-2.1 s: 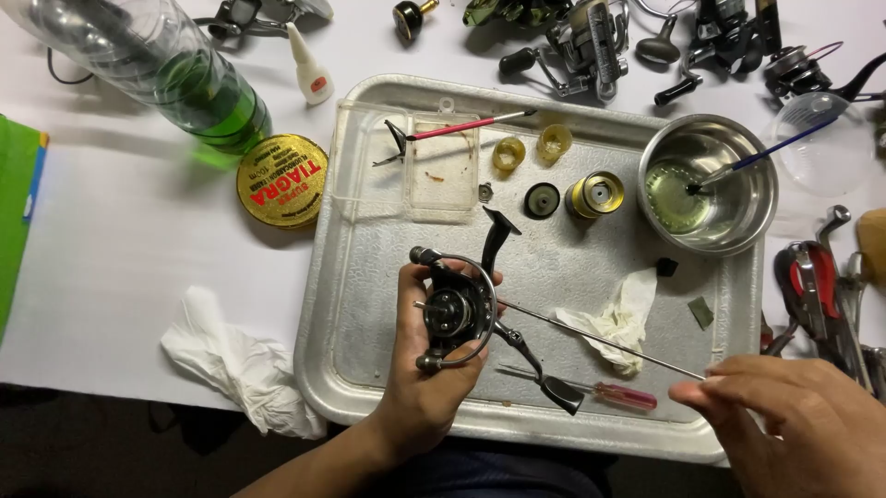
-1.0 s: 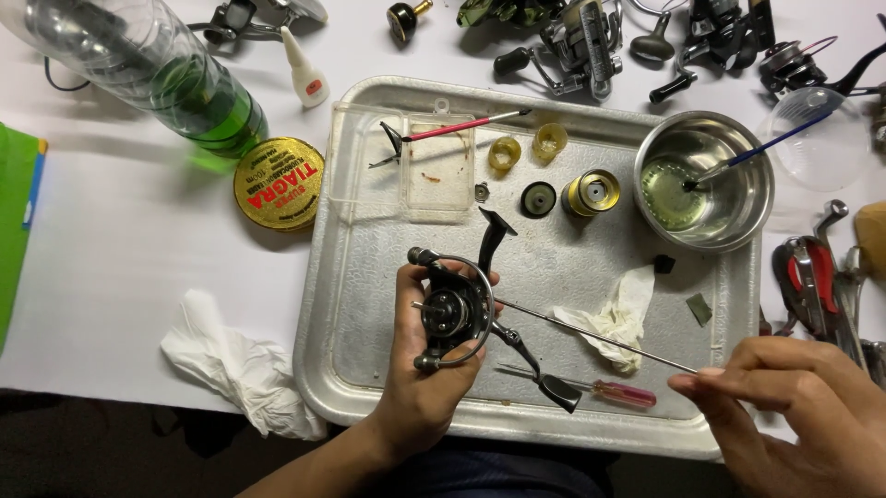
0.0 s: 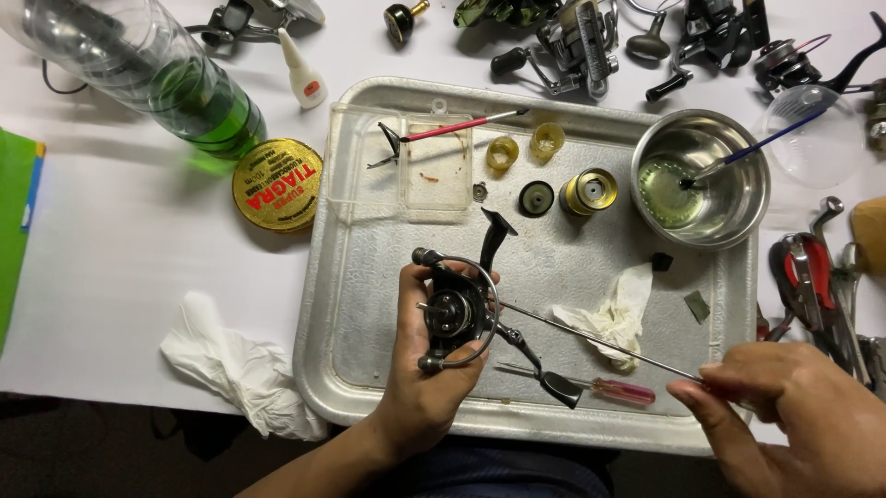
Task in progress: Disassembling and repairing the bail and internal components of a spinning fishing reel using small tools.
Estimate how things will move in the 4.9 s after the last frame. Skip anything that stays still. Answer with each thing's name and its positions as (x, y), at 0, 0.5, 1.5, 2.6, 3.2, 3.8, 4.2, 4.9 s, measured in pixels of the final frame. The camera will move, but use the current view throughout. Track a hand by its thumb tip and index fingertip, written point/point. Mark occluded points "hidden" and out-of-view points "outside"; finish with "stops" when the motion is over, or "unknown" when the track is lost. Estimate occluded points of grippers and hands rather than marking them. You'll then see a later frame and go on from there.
black spinning fishing reel without spool: (455, 311) (455, 315) (447, 325) (462, 324) (461, 322) (467, 329) (474, 333) (454, 304)
long screwdriver with red and clear yellow handle: (634, 356) (634, 352) (608, 352) (605, 357) (590, 357) (586, 367) (587, 369) (632, 312)
left hand: (485, 339)/(458, 277) (491, 330)/(463, 281) (481, 332)/(451, 288) (493, 334)/(472, 285) (493, 331)/(472, 284) (500, 337)/(478, 292) (501, 343)/(487, 296) (487, 327)/(450, 270)
right hand: (670, 389)/(702, 412) (680, 381)/(703, 362) (679, 382)/(680, 380) (645, 385)/(616, 359) (621, 378)/(597, 353) (610, 370)/(569, 361) (617, 385)/(577, 369) (661, 341)/(646, 313)

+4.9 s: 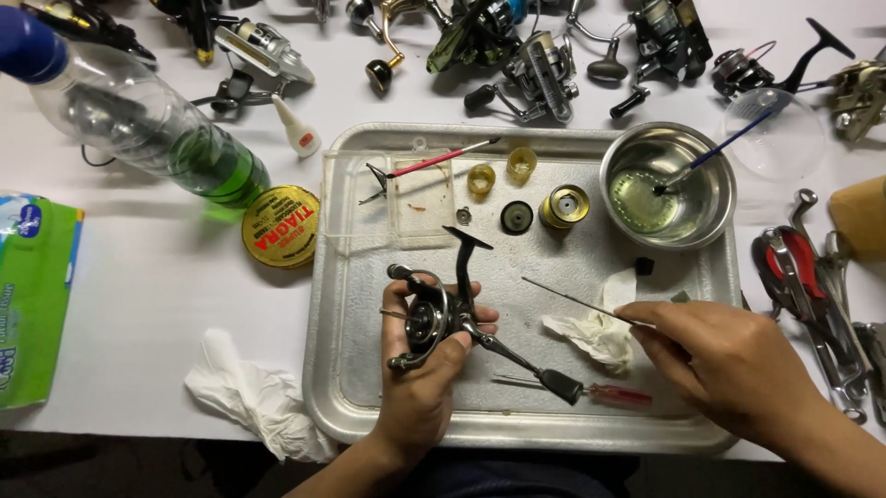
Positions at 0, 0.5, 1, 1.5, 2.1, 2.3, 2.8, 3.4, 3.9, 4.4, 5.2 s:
black spinning fishing reel without spool: (435, 318) (466, 338) (488, 347) (485, 320) (496, 318) (494, 321) (469, 288) (454, 286) (455, 280) (444, 278) (445, 283)
pink-handled small paintbrush: (442, 158) (442, 158) (442, 158) (442, 158) (442, 158) (422, 171) (516, 110) (593, 153) (588, 148) (720, 262) (598, 289)
left hand: (466, 337)/(430, 288) (500, 358)/(482, 314) (512, 386)/(517, 347) (503, 345)/(483, 303) (497, 333)/(489, 303) (503, 337)/(487, 316) (486, 299)/(495, 269) (462, 287)/(470, 273) (470, 286)/(463, 273) (468, 307)/(434, 279) (481, 307)/(437, 280)
right hand: (642, 340)/(624, 314) (622, 336)/(613, 309) (563, 322)/(548, 340) (544, 319)/(541, 312) (469, 163)/(470, 160) (417, 170)/(435, 152) (487, 117)/(488, 108) (563, 145)/(563, 143) (559, 143)/(559, 139) (770, 268)/(764, 249) (583, 276)/(594, 271)

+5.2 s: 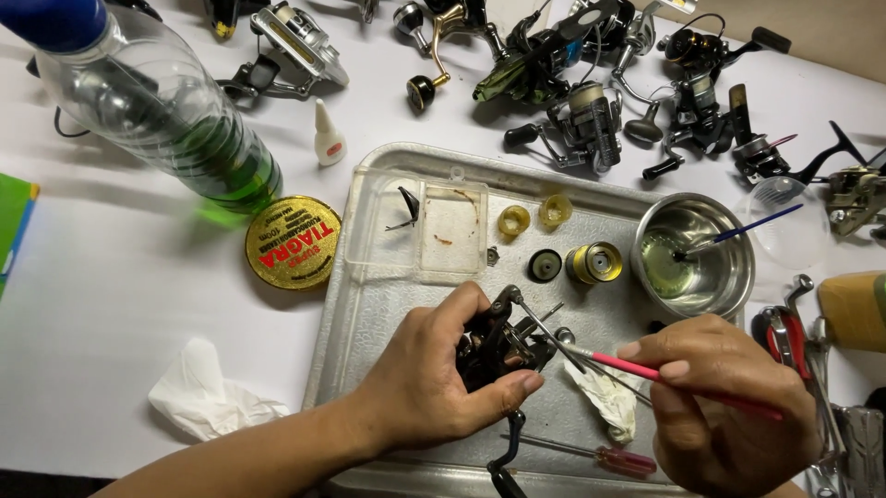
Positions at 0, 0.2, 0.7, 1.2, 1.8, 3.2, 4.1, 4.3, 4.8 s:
black spinning fishing reel without spool: (494, 349) (495, 350) (495, 351) (495, 353) (495, 354) (521, 367) stops
pink-handled small paintbrush: (653, 375) (661, 372) (650, 382) (638, 389) (659, 381) (686, 422) (669, 454) (666, 454) (702, 456)
left hand: (535, 383)/(485, 343) (536, 386)/(484, 343) (536, 385)/(484, 343) (535, 389)/(484, 344) (536, 389)/(484, 344) (529, 380)/(541, 378) (524, 379)/(538, 370) stops
right hand: (663, 373)/(680, 372) (681, 371)/(683, 372) (651, 381)/(666, 381) (630, 405)/(655, 392) (662, 384)/(684, 385) (692, 424)/(709, 411) (654, 459)/(681, 449) (648, 459)/(675, 450) (707, 458)/(742, 464)

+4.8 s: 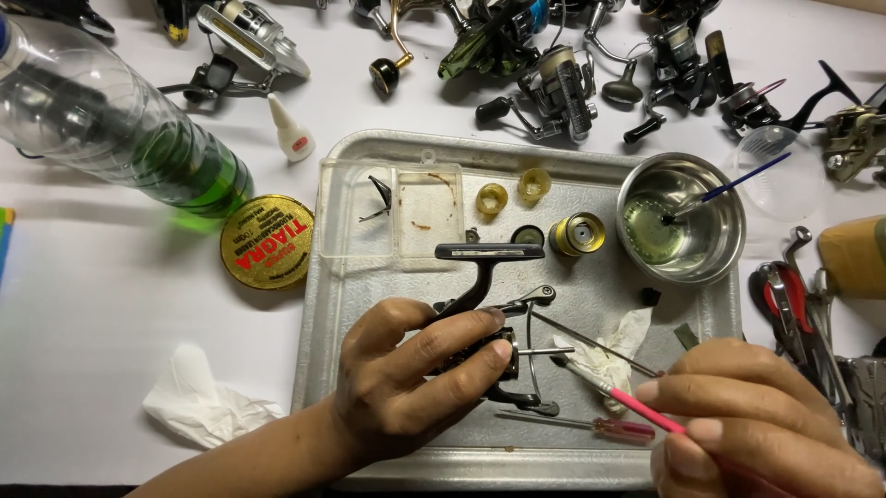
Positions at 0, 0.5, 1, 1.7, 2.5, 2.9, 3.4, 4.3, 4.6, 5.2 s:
pink-handled small paintbrush: (667, 425) (635, 416) (636, 426) (673, 408) (662, 403) (639, 411) (643, 415) (656, 405) (648, 416) (646, 402)
right hand: (678, 425)/(713, 429) (625, 422)/(653, 409) (625, 439)/(645, 425) (673, 418)/(708, 400) (653, 405)/(687, 399) (627, 415)/(653, 409) (635, 419)/(658, 413) (645, 408)/(670, 399) (636, 424)/(663, 414) (637, 407)/(659, 402)

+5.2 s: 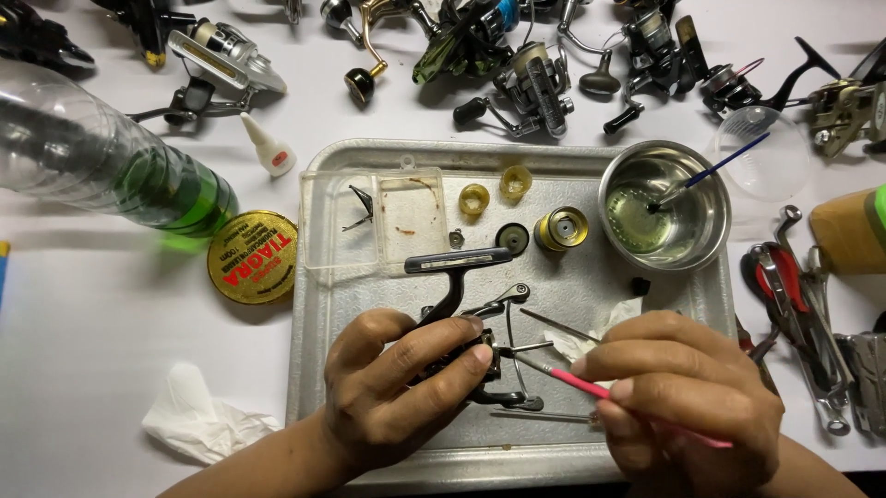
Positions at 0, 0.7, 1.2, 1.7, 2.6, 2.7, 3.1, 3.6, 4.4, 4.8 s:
black spinning fishing reel without spool: (465, 350) (466, 349) (467, 350) (416, 341) (242, 264) (268, 255) (300, 251) (356, 309) (592, 318) (592, 344)
pink-handled small paintbrush: (609, 394) (672, 381) (645, 394) (848, 285) (389, 185) (393, 185) (407, 187) (425, 190) stops
left hand: (473, 365)/(486, 355) (473, 367)/(486, 356) (470, 366)/(487, 359) (456, 376)/(403, 325) (217, 259)/(223, 238) (248, 252)/(245, 222) (253, 236)/(302, 221) (320, 263)/(404, 274) (491, 430)/(476, 417) (531, 469)/(519, 451)
right hand: (609, 399)/(630, 393) (676, 386)/(711, 373) (640, 395)/(666, 387) outside (394, 194)/(412, 177) (402, 193)/(406, 175) (422, 192)/(413, 171) (485, 361)/(457, 347) (642, 424)/(615, 418) (626, 448)/(604, 440)

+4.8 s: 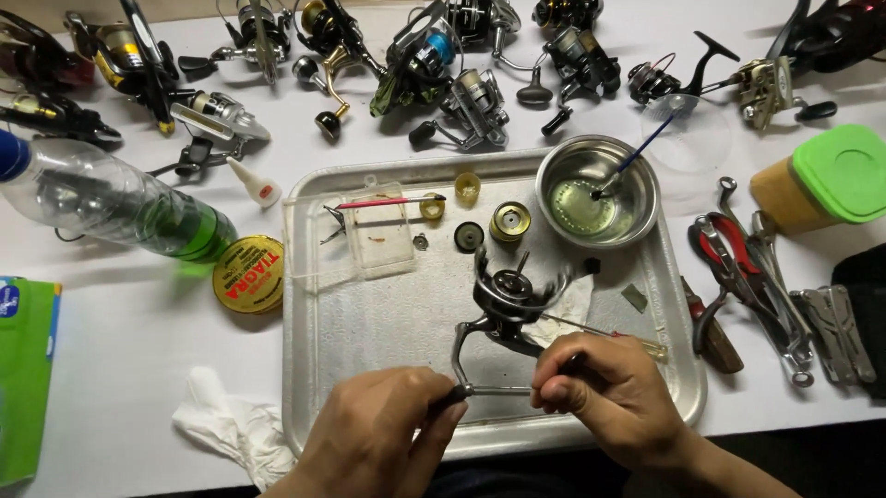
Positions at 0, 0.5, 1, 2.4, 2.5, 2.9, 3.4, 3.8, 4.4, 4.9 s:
black spinning fishing reel without spool: (511, 302) (478, 325) (470, 312) (473, 312) (474, 310) (482, 298) (461, 316) (458, 312) (464, 324) (457, 316)
left hand: (462, 406)/(448, 390) (380, 327)/(376, 312) (421, 353)/(421, 341) (439, 359)/(428, 357) (439, 359)/(432, 354) (448, 389)/(419, 332) (379, 312)/(364, 304) (412, 386)/(399, 373) (380, 341)/(368, 338) (393, 382)/(381, 359)
right hand: (546, 385)/(539, 388) (517, 422)/(514, 424) (493, 430)/(493, 428) (489, 427)/(488, 421) (493, 419)/(492, 414) (485, 408)/(486, 403) (495, 423)/(497, 425) (502, 402)/(502, 403) (506, 421)/(510, 418) (498, 413)/(501, 409)

